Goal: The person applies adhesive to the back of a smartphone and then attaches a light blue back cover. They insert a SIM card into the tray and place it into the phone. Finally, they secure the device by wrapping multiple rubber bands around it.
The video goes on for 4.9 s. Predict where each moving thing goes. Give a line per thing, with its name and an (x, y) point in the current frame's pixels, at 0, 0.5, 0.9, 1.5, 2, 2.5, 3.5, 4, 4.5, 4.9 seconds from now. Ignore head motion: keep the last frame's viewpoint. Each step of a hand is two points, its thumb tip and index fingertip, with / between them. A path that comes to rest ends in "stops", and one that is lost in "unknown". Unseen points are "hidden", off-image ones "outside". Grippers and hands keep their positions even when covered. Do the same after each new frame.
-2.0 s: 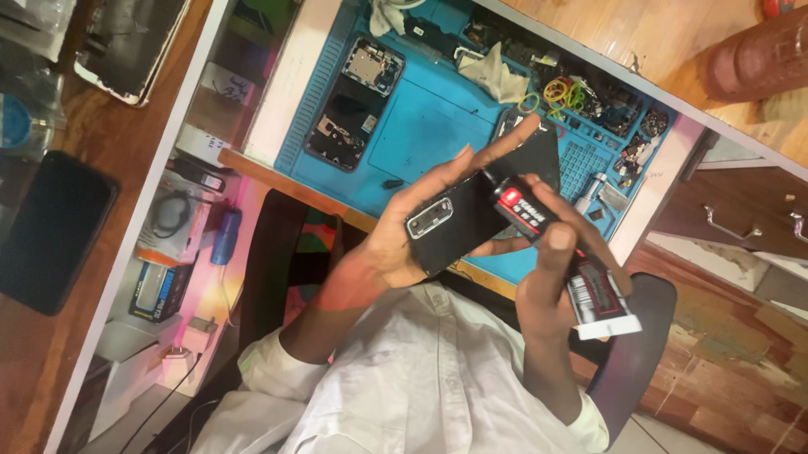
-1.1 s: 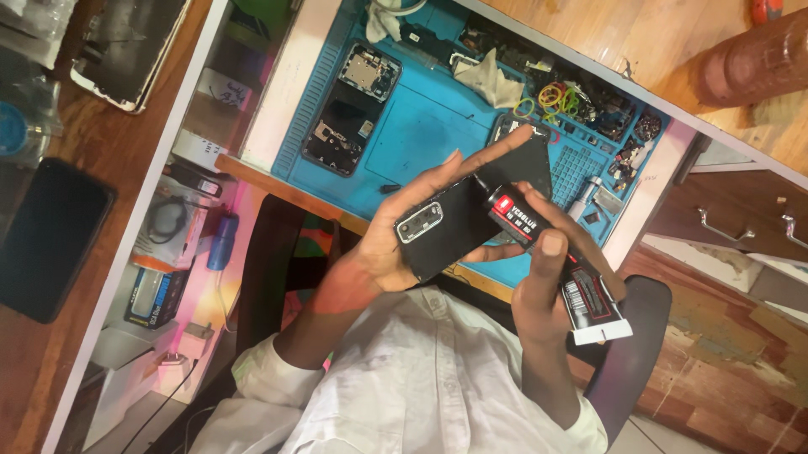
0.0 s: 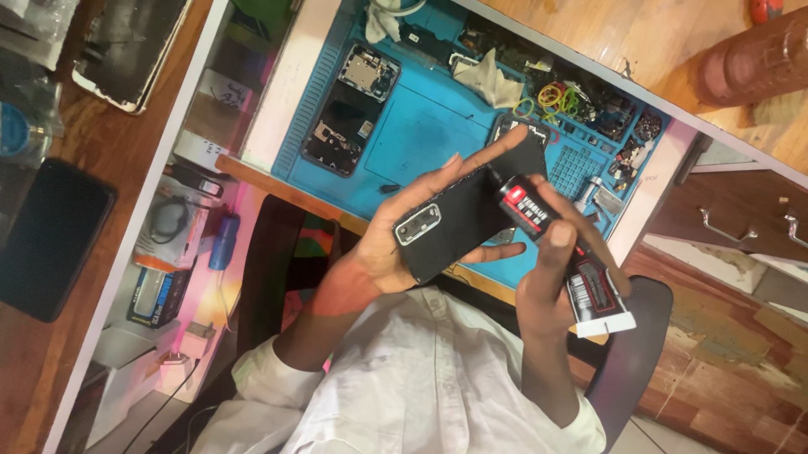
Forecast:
light blue phone back cover with black inner side: (468, 211) (467, 210) (466, 210) (463, 213) (450, 220) (414, 223) (428, 208) stops
black and red glue tube: (563, 247) (566, 240) (569, 240) (577, 235) (632, 241) (627, 239) (562, 230) (552, 228) (550, 223) (542, 226)
left hand: (450, 153)/(518, 135) (449, 153)/(517, 132) (448, 155)/(512, 132) (449, 157)/(508, 129) (429, 175)/(502, 134) (373, 128)/(495, 138) (426, 128)/(505, 104) stops
right hand: (561, 224)/(556, 191) (563, 218)/(556, 186) (570, 218)/(557, 183) (575, 211)/(559, 182) (659, 222)/(624, 177) (659, 223)/(611, 179) (548, 202)/(546, 172) (540, 201)/(535, 169) (540, 197)/(534, 165) (532, 198)/(527, 167)

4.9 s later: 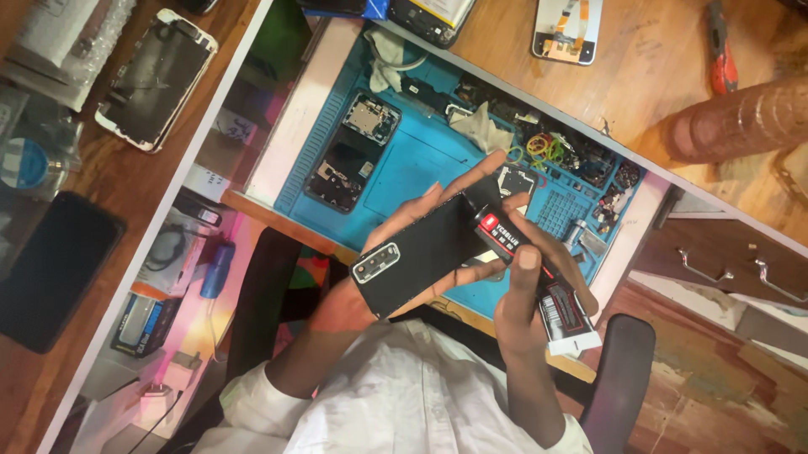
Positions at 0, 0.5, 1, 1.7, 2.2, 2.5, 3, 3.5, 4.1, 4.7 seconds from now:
black and red glue tube: (535, 274) (540, 268) (540, 266) (558, 258) (564, 256) (556, 257) (555, 257) (557, 253) (549, 256) (565, 255)
left hand: (430, 179)/(498, 159) (430, 177)/(491, 154) (430, 181)/(492, 155) (432, 177)/(501, 157) (433, 182)/(497, 160) (434, 178)/(500, 156) (439, 181)/(504, 157) (440, 183)/(501, 159) (438, 180)/(500, 156) (439, 193)/(501, 161)
right hand: (526, 249)/(522, 218) (531, 242)/(527, 212) (531, 242)/(526, 213) (549, 235)/(545, 204) (557, 231)/(546, 204) (546, 231)/(540, 203) (545, 233)/(538, 201) (547, 228)/(541, 199) (539, 230)/(535, 203) (560, 232)/(549, 201)

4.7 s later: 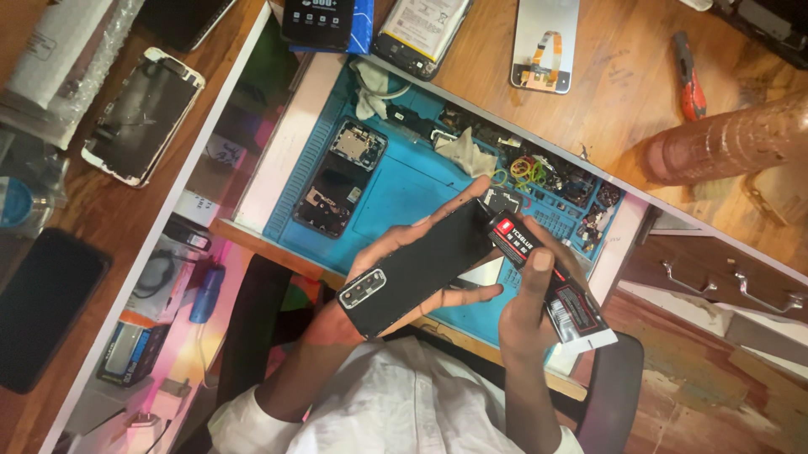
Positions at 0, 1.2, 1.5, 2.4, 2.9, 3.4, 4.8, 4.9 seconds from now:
light blue phone back cover with black inner side: (415, 269) (414, 268) (408, 267) (303, 300) (254, 284) (263, 331) (364, 208) (366, 205)
black and red glue tube: (548, 276) (527, 286) (579, 273) (463, 228) (454, 228) (312, 256) (403, 241) (403, 240)
small black glue cap: hidden hidden hidden (359, 269) (359, 269) hidden (452, 234) (453, 231)
left hand: (424, 219)/(484, 186) (422, 213)/(482, 183) (410, 211)/(465, 175) (295, 273)/(305, 230) (235, 258)/(264, 199) (316, 299)/(316, 230) (403, 261)/(397, 224) (403, 260)/(397, 221)
right hand: (542, 254)/(532, 223) (518, 258)/(516, 231) (603, 259)/(578, 230) (501, 242)/(482, 217) (498, 248)/(480, 221) (347, 269)/(337, 237) (451, 247)/(459, 212) (452, 245)/(459, 213)

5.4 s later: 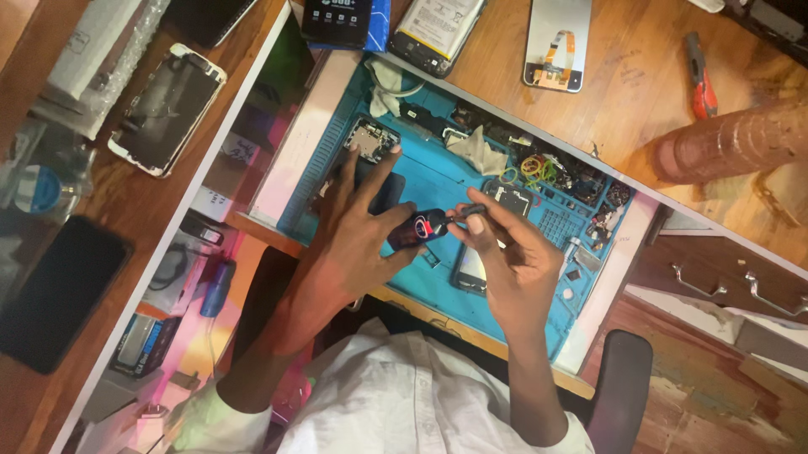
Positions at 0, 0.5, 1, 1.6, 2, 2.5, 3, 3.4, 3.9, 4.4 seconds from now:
light blue phone back cover with black inner side: (388, 194) (389, 194) (390, 195) (390, 197) (391, 196) (392, 197) (397, 198) (437, 248) (409, 274) (419, 264)
black and red glue tube: (418, 230) (418, 230) (418, 232) (418, 232) (418, 232) (419, 233) (424, 236) (482, 273) (620, 287) (618, 269)
small black glue cap: (472, 211) (475, 211) (472, 214) (469, 215) (469, 215) (469, 217) (457, 227) hidden hidden hidden
left hand: (417, 252)/(410, 218) (417, 253)/(411, 219) (418, 254)/(414, 220) (418, 256)/(418, 224) (418, 256)/(415, 224) (421, 256)/(415, 222) (424, 260)/(426, 223) (459, 319)/(470, 268) (417, 248)/(434, 162) (454, 321)/(444, 167)
right hand: (473, 222)/(473, 192) (476, 221)/(476, 191) (473, 224)/(475, 196) (471, 225)/(471, 197) (471, 224)/(471, 198) (470, 226)/(471, 198) (453, 236)/(462, 213) (480, 285)/(477, 252) (649, 242)/(654, 253) (641, 239)/(657, 235)

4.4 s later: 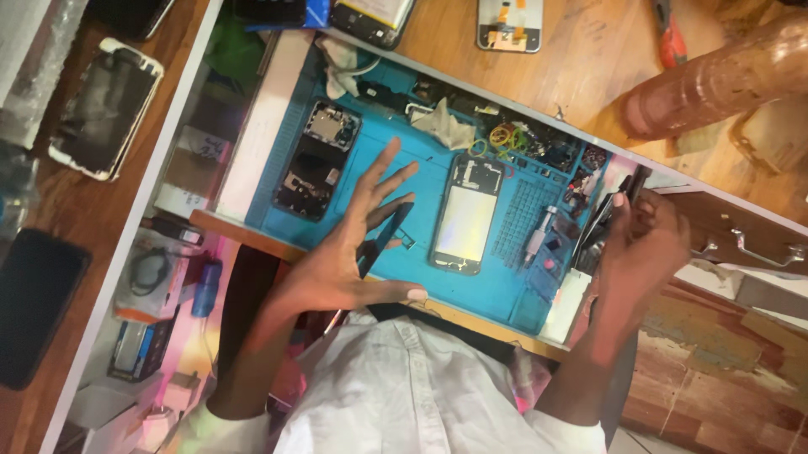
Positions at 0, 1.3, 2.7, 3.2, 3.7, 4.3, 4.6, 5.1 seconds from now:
light blue phone back cover with black inner side: (380, 246) (427, 282) (506, 236) (531, 228) (494, 209) (456, 215) stops
smartphone body with exposed silver battery: (467, 213) (467, 213) (467, 213) (465, 225) (448, 213) (443, 220) (446, 220) (450, 219)
left hand: (423, 301)/(395, 141) (416, 377)/(455, 198) (453, 178)/(465, 156) (465, 182)/(455, 159) (407, 170)/(429, 150) (391, 172)/(431, 147) (394, 172)/(437, 147) (408, 175)/(438, 145)
right hand: (620, 200)/(637, 194) (446, 296)/(412, 239) (511, 289)/(505, 254) (529, 282)/(516, 250) (480, 269)/(520, 228) (447, 264)/(497, 228) (444, 264)/(494, 228) (441, 264)/(492, 230)

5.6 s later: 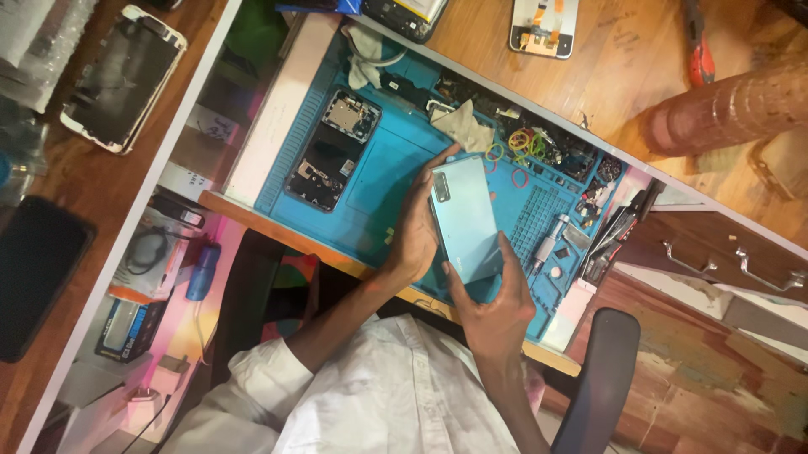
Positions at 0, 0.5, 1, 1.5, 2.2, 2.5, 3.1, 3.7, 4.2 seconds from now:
left hand: (428, 172)/(458, 146) (425, 170)/(457, 147) (431, 177)/(461, 156) (438, 179)/(468, 172) (437, 179)/(453, 194) (459, 188)/(463, 183) (441, 181)/(464, 168) (432, 175)/(457, 174) (424, 173)/(448, 165)
right hand: (451, 265)/(505, 235) (446, 266)/(501, 235) (496, 193)/(501, 167) (488, 179)/(478, 171) (466, 183)/(472, 174) (479, 180)/(473, 174) (487, 176)/(476, 169) (484, 183)/(472, 172) (473, 201)/(467, 167)

